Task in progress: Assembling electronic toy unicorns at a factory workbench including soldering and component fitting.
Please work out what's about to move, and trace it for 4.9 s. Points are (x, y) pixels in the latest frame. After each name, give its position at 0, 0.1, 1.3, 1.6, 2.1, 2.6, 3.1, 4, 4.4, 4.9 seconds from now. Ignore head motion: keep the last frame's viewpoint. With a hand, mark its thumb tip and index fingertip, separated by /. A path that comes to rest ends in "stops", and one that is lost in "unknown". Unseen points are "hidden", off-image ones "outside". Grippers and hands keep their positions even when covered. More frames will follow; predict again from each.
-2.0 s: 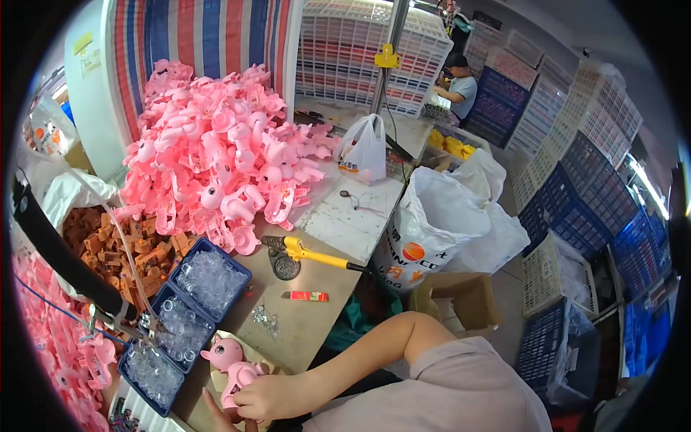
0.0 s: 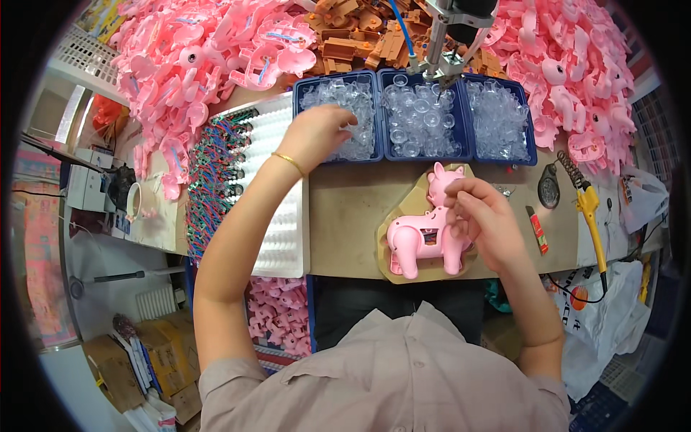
assembled pink toy unicorn: (430, 227) (430, 227) (433, 226) (436, 228) (442, 220) (452, 227) (381, 237) (395, 237) (402, 282) (398, 262)
left hand: (348, 140)/(351, 127) (342, 132)/(346, 123) (427, 255)/(427, 181) (415, 252)/(411, 205) (415, 258)/(429, 228) (423, 259)/(443, 212) (359, 267)/(387, 227) (401, 302)/(394, 253) (388, 287)/(382, 251) (376, 298)/(410, 273)
right hand: (460, 191)/(448, 186) (463, 199)/(451, 193) (452, 242)/(446, 232) (442, 233)/(437, 226) (445, 259)/(438, 236) (516, 216)/(516, 199) (420, 259)/(417, 238) (390, 281)/(404, 209) (479, 246)/(438, 224) (488, 266)/(432, 193)

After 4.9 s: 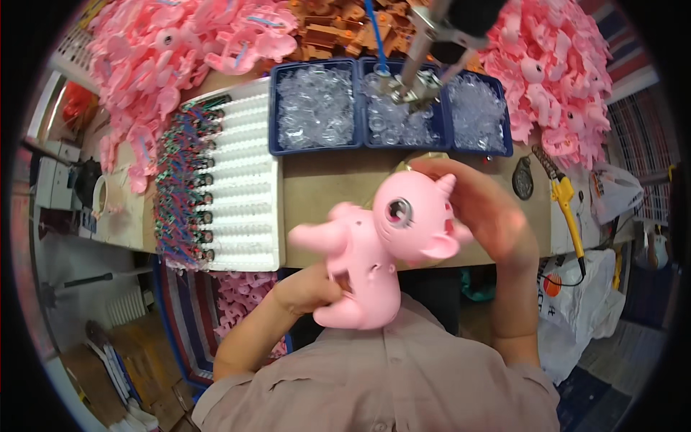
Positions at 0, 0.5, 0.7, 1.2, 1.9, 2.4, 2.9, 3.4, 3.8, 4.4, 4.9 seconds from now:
assembled pink toy unicorn: (376, 248) (255, 311) hidden hidden hidden hidden hidden hidden hidden hidden hidden
pink unicorn half shell: hidden hidden hidden hidden hidden (437, 205) (406, 210) (401, 206) stops
orange plastic gearbox: hidden hidden hidden hidden hidden hidden hidden (348, 181) (403, 243) (394, 229) (412, 214)
left hand: (356, 284)/(388, 258) (242, 314)/(252, 306) (248, 307)/(251, 313) (298, 192)/(313, 180) (383, 33)/(364, 29) (351, 27)/(353, 27) (364, 31)/(352, 22) (340, 201)/(314, 132) (380, 238)/(360, 180) (384, 217)/(387, 220) (407, 236)/(399, 211)
right hand: (482, 240)/(415, 173) (384, 261)/(376, 203) (394, 230)/(385, 216) (483, 60)/(487, 64) (564, 54)/(564, 43) (473, 173)/(484, 141) (398, 266)/(397, 219) (416, 227)/(418, 174) (426, 253)/(421, 206) (426, 247)/(426, 219) (432, 231)/(444, 216)

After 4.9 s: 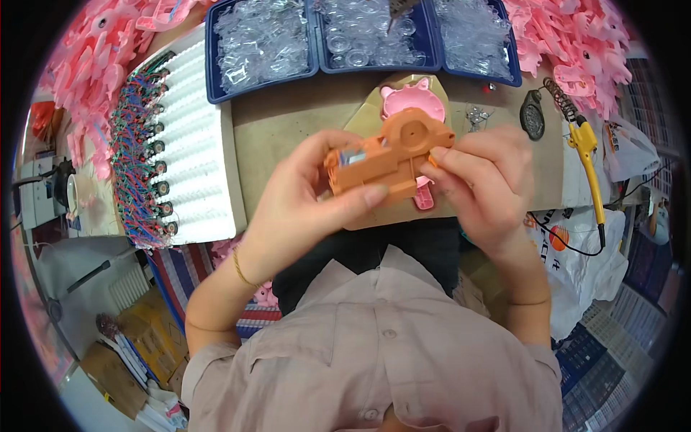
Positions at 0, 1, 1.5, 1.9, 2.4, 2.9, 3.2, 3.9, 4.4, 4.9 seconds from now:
colored wire harness with speaker: hidden hidden hidden hidden (176, 92) (337, 162) (336, 181) (349, 221) (349, 198) (347, 181)
left hand: (381, 192)/(373, 155) (299, 194)/(291, 175) (144, 70)/(135, 73) (151, 56)/(145, 52) (120, 118)/(134, 102) (322, 212)/(323, 162) (312, 228)/(316, 204) (336, 250)/(329, 233) (341, 237)/(345, 232) (348, 211)/(362, 195)
right hand: (418, 182)/(434, 162) (469, 152)/(460, 127) (462, 161)/(452, 149) (464, 152)/(454, 143) (375, 231)/(370, 138) (348, 98)/(337, 83) (382, 124)/(377, 107) (356, 202)/(342, 176) (359, 208)/(357, 180) (351, 177)/(363, 168)

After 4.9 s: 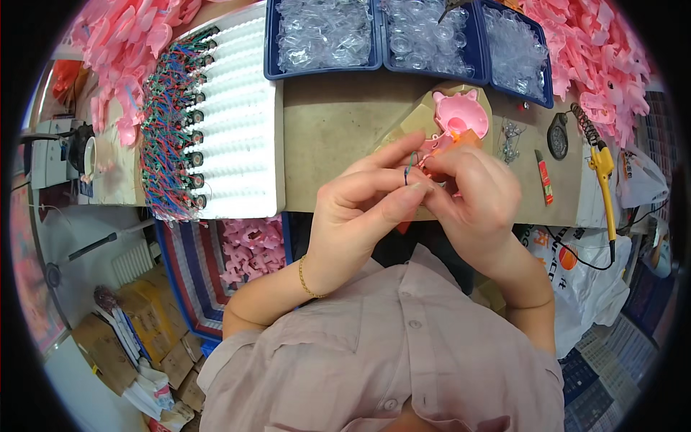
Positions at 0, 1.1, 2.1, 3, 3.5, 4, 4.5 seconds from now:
colored wire harness with speaker: (412, 173) (374, 155) (388, 166) (388, 162) (390, 163) (389, 160) (396, 176)
yellow soldering gun: (601, 165) (601, 165) (578, 230) (485, 267) (477, 260) (487, 265) (507, 248)
left hand: (414, 200)/(426, 187) (373, 161)/(374, 155) (409, 193)/(409, 189) (413, 187)/(409, 187) (414, 187)/(409, 185) (414, 188)/(411, 186) (422, 182)/(417, 180)
right hand: (414, 170)/(428, 163) (553, 211)/(550, 201) (585, 255)/(597, 225) (472, 310)/(515, 284) (472, 293)/(476, 255) (482, 292)/(492, 253) (495, 297)/(540, 262)

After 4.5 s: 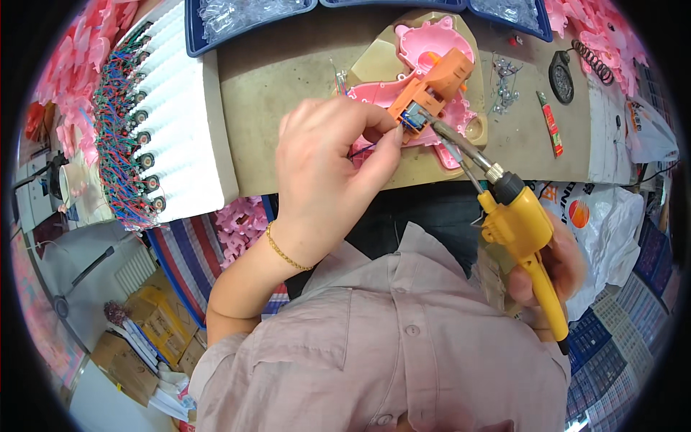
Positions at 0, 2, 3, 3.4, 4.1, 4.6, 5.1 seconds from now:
colored wire harness with speaker: (354, 135) (393, 135) (404, 152) (349, 102) stops
yellow soldering gun: (518, 224) (569, 195) (541, 94) (561, 161) (516, 227) (507, 229) (493, 231)
left hand: (392, 137)/(384, 136) (403, 163)/(387, 98) (436, 210)/(444, 191) (389, 143)/(393, 135) stops
right hand: (503, 282)/(561, 239) (550, 258)/(581, 201) (476, 155)/(515, 126) (559, 221)/(586, 160) (507, 290)/(554, 231) (496, 288)/(545, 237) (504, 272)/(512, 236)

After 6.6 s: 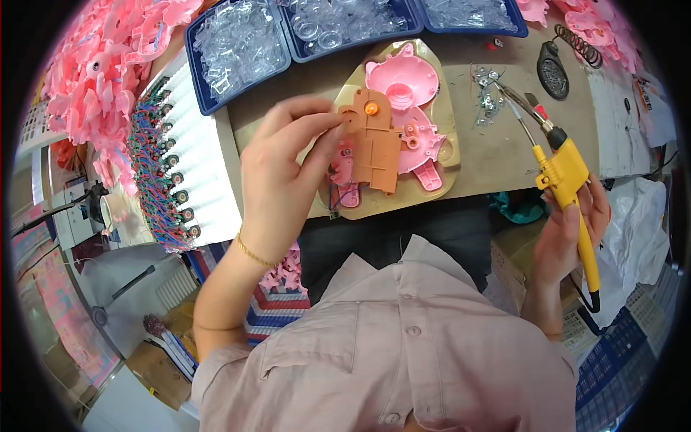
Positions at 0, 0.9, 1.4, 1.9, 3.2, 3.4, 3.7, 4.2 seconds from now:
orange plastic gearbox: (371, 140) (367, 126) (367, 126) (367, 126) (367, 126) (368, 151) (350, 151) (406, 145)
colored wire harness with speaker: (335, 192) hidden hidden hidden (332, 178) (342, 192) (338, 168) (332, 126)
yellow soldering gun: (565, 173) (485, 216) (473, 227) (485, 220) (606, 92) stops
left hand: (342, 135)/(342, 117) (384, 157)/(379, 152) (386, 156)/(377, 154) (384, 156)/(375, 155) (308, 182)/(305, 166) (337, 189)/(329, 178) (320, 176)/(310, 163) (327, 154)/(333, 137)
right hand: (573, 209)/(590, 172) (485, 277)/(528, 229) (487, 260)/(490, 204) (477, 274)/(516, 242) (535, 132)/(531, 125) (382, 120)/(376, 107) (372, 110)/(367, 100) (461, 125)/(466, 114)

